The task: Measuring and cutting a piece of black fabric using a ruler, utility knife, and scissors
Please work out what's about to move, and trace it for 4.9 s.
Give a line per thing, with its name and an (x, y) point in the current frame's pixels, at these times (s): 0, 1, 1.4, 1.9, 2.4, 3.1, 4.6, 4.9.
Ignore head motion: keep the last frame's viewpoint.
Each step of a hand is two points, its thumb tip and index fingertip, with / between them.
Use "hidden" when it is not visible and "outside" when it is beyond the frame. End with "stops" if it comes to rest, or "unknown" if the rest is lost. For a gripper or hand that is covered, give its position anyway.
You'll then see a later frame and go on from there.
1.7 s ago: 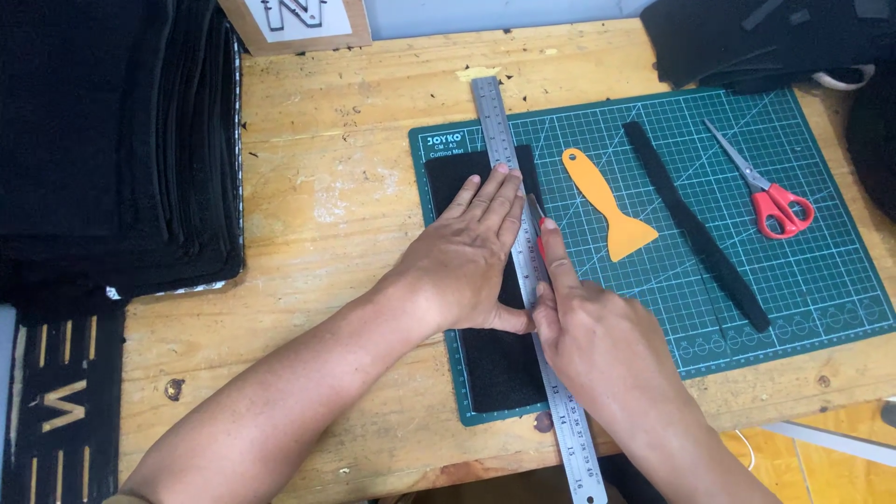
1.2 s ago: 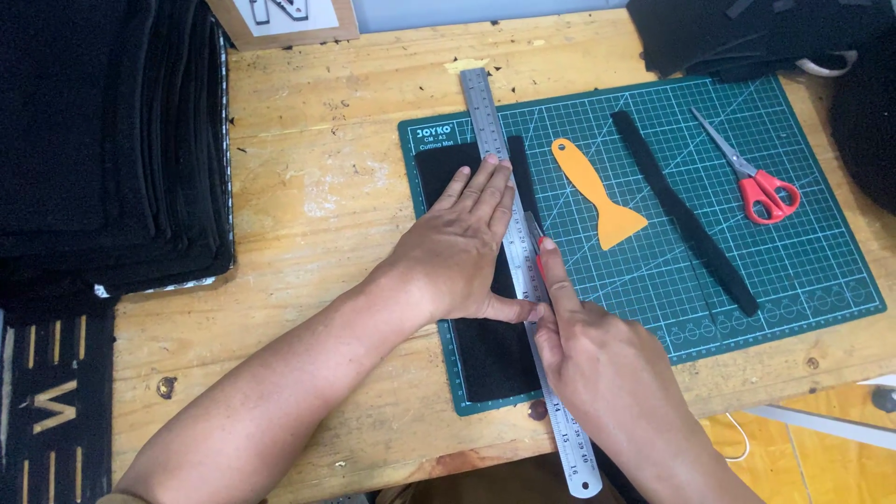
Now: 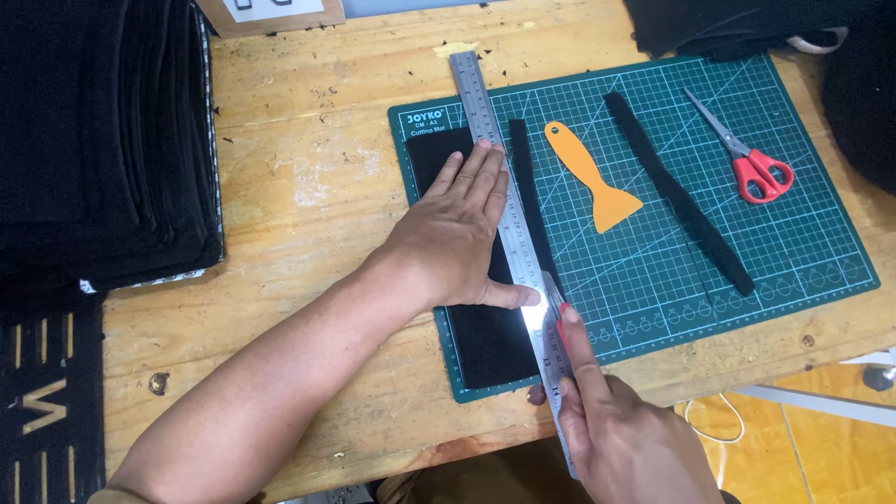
black rectangular fabric piece: (483, 315) (478, 316) (477, 315) (477, 336) (445, 174) stops
red utility knife: (564, 333) (554, 415) (547, 416) (554, 417) (603, 385) (571, 325) (570, 349) (575, 354)
left hand: (537, 307)/(511, 169) (531, 302)/(510, 168) (530, 303)/(515, 164) (541, 312)/(515, 210) (545, 338)/(516, 209) stops
right hand: (566, 398)/(571, 318) (559, 464)/(580, 405) (558, 459)/(572, 408) (563, 460)/(577, 405) (605, 439)/(617, 357) (571, 375)/(586, 300) (566, 415)/(576, 342) (569, 425)/(581, 352)

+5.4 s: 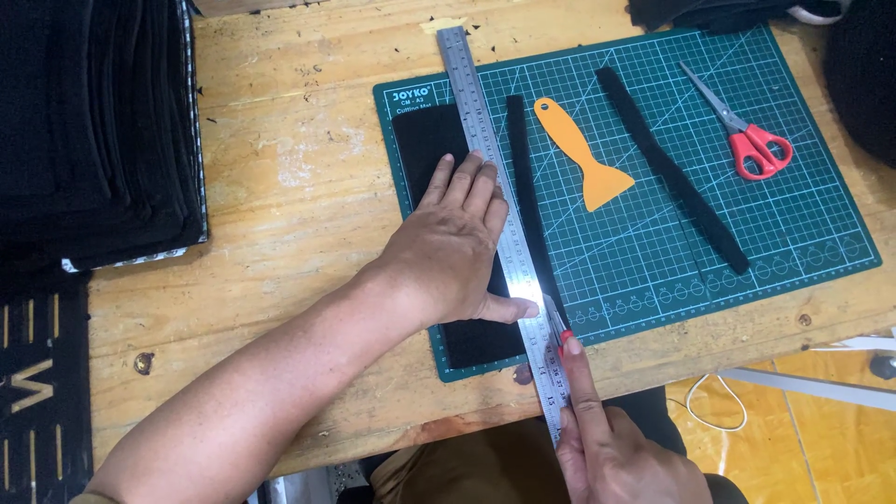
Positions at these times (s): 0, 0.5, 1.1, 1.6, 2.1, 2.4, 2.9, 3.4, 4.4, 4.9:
black rectangular fabric piece: (428, 151) (429, 148) (428, 148) (431, 146) (430, 145) (433, 143) (435, 141) (468, 273) (463, 223) (492, 221)
steel ruler: (512, 241) (513, 239) (512, 241) (515, 241) (514, 238) (511, 240) (509, 239) (509, 232) (600, 170) (623, 180)
red utility knife: (566, 346) (571, 361) (581, 387) (587, 397) (671, 411) (606, 322) (762, 195) (747, 172) stops
narrow black fabric strip: (529, 216) (529, 216) (529, 216) (529, 216) (529, 216) (578, 215) (624, 192) (624, 192) (704, 100) (712, 78)
long black fabric strip: (671, 172) (671, 172) (671, 172) (671, 172) (671, 172) (671, 172) (671, 172) (663, 145) (704, 166) (704, 166)
left hand: (536, 319)/(501, 189) (538, 318)/(502, 187) (537, 315)/(503, 186) (538, 316)/(504, 185) (537, 316)/(505, 185) (534, 318)/(504, 184) (536, 319)/(501, 190) (493, 206)/(471, 146) (427, 128)/(396, 74) (448, 114)/(441, 99)
right hand: (563, 424)/(570, 347) (571, 440)/(575, 368) (580, 464)/(588, 394) (593, 470)/(591, 403) (657, 458)/(699, 383) (603, 382)/(632, 282) (754, 228)/(765, 197) (648, 226)/(652, 166) (596, 224)/(566, 164) (543, 120)/(535, 129)

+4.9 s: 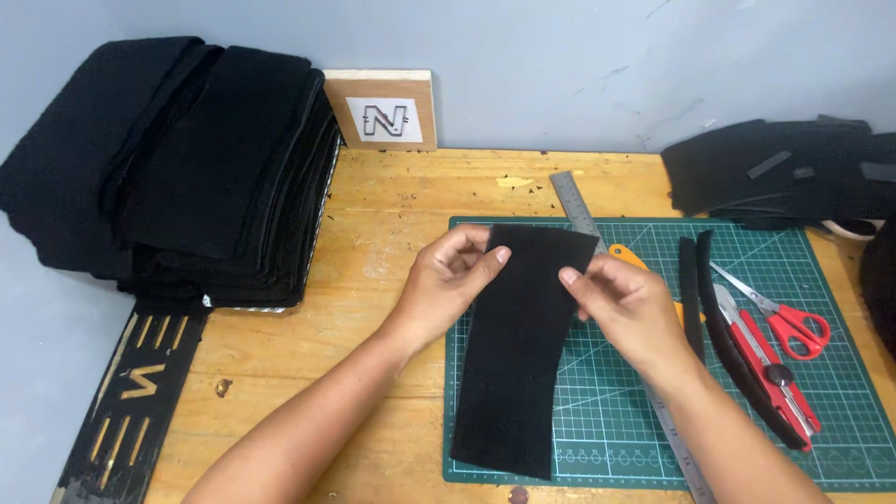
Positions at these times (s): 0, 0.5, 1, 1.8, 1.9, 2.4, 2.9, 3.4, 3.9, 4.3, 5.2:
black rectangular fabric piece: (518, 347) (510, 363) (508, 354) (531, 294) (545, 280) (549, 259) (521, 229) (512, 227) (514, 318) (509, 362) (488, 380)
left hand: (500, 257)/(496, 245) (495, 273)/(502, 282) (496, 266)/(470, 288) (507, 282)/(517, 259) (516, 294)/(521, 279) (510, 283)/(517, 277) (497, 269)/(506, 255) (491, 269)/(496, 251) (505, 290)/(509, 279) (511, 287)/(516, 275) (498, 276)/(503, 272)
right hand: (574, 277)/(568, 281) (571, 293)/(568, 290) (568, 289)/(577, 286) (573, 282)/(583, 280) (585, 270)/(598, 269) (575, 289)/(582, 273) (545, 341)/(568, 326) (554, 332)/(580, 338) (580, 295)/(580, 253) (573, 303)/(568, 301) (686, 233)/(675, 236)

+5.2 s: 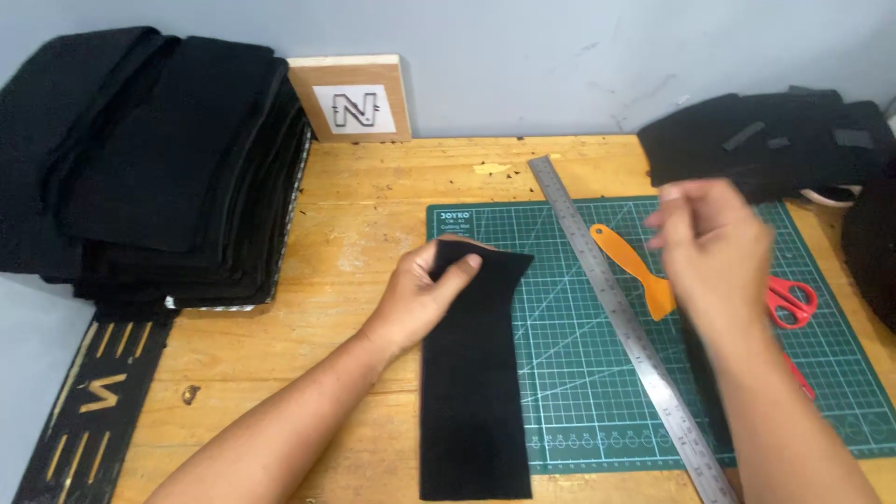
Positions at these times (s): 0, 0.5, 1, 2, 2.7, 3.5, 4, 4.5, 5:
black rectangular fabric piece: (470, 367) (448, 344) (454, 353) (465, 363) (463, 369) (474, 366) (469, 376) (484, 374) (486, 365)
red-handled scissors: (784, 300) (784, 300) (784, 300) (784, 300) (772, 260) (658, 221) (589, 255) (575, 252) (555, 255)
left hand: (475, 258)/(481, 254) (435, 229)/(440, 219) (449, 238)/(448, 230) (469, 249)/(455, 249) (474, 255)/(477, 247) (467, 248)/(468, 245) (483, 256)/(472, 252) (500, 270)/(505, 248) (486, 259)/(485, 245)
right hand: (663, 200)/(653, 206) (632, 240)/(641, 236) (638, 240)/(645, 238) (761, 253)/(770, 260) (762, 257)/(779, 255) (632, 237)/(646, 187) (553, 275)/(546, 272) (529, 285)/(536, 276) (527, 284)/(522, 272)

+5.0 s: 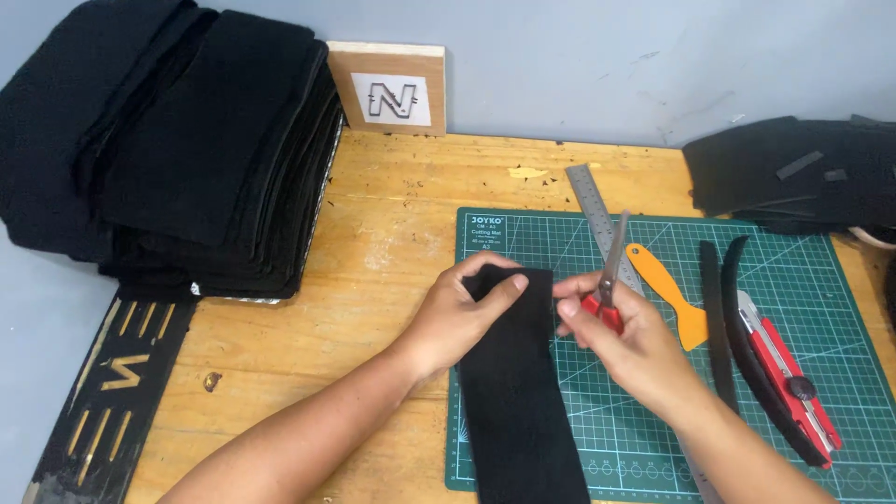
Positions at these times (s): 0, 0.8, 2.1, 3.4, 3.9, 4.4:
black rectangular fabric piece: (515, 389) (494, 372) (502, 379) (515, 379) stops
red-handled scissors: (605, 291) (533, 282) (527, 301) (532, 300) (530, 306) (524, 305)
left hand: (525, 281)/(524, 264) (506, 256)/(489, 253) (520, 273)/(505, 258) stops
right hand: (564, 309)/(558, 294) (578, 333)/(559, 268) (557, 360)/(552, 301) (543, 358)/(548, 303) (546, 363)/(546, 314) (542, 362)/(541, 310)

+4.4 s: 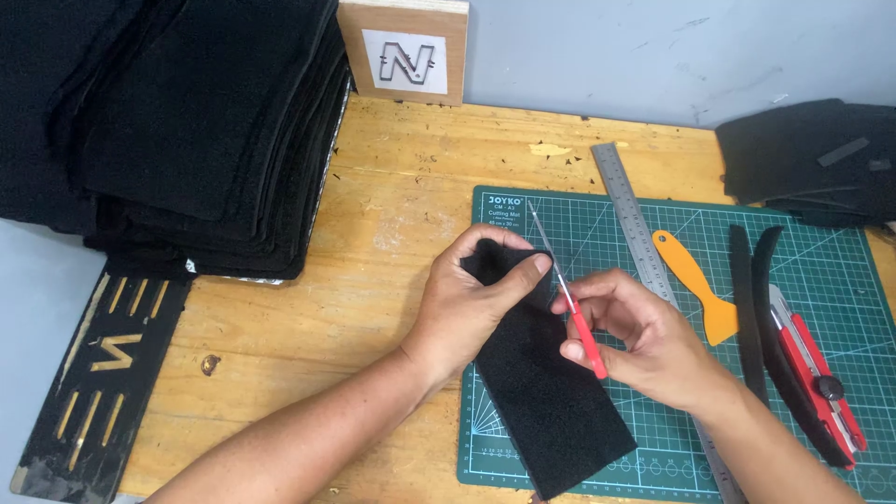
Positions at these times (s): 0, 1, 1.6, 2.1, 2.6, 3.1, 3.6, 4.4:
black rectangular fabric piece: (540, 375) (541, 377) (534, 378) (533, 379) (524, 380) (516, 383) (503, 382) (498, 380)
red-handled scissors: (571, 304) (571, 304) (570, 305) (574, 306) (578, 307) (582, 309) (589, 311) (590, 312)
left hand: (545, 261)/(528, 247) (545, 263)/(530, 247) (546, 262)/(531, 246) (549, 265)/(534, 246) (550, 268)/(539, 248) (555, 271)/(544, 257) (557, 274)/(547, 266) (557, 277)/(540, 270)
right hand: (565, 356)/(565, 301) (563, 354)/(562, 301) (564, 352)/(559, 305) (568, 351)/(563, 305) (572, 352)/(561, 310) (583, 356)/(577, 315) (595, 365)/(587, 320) (596, 367)/(591, 327)

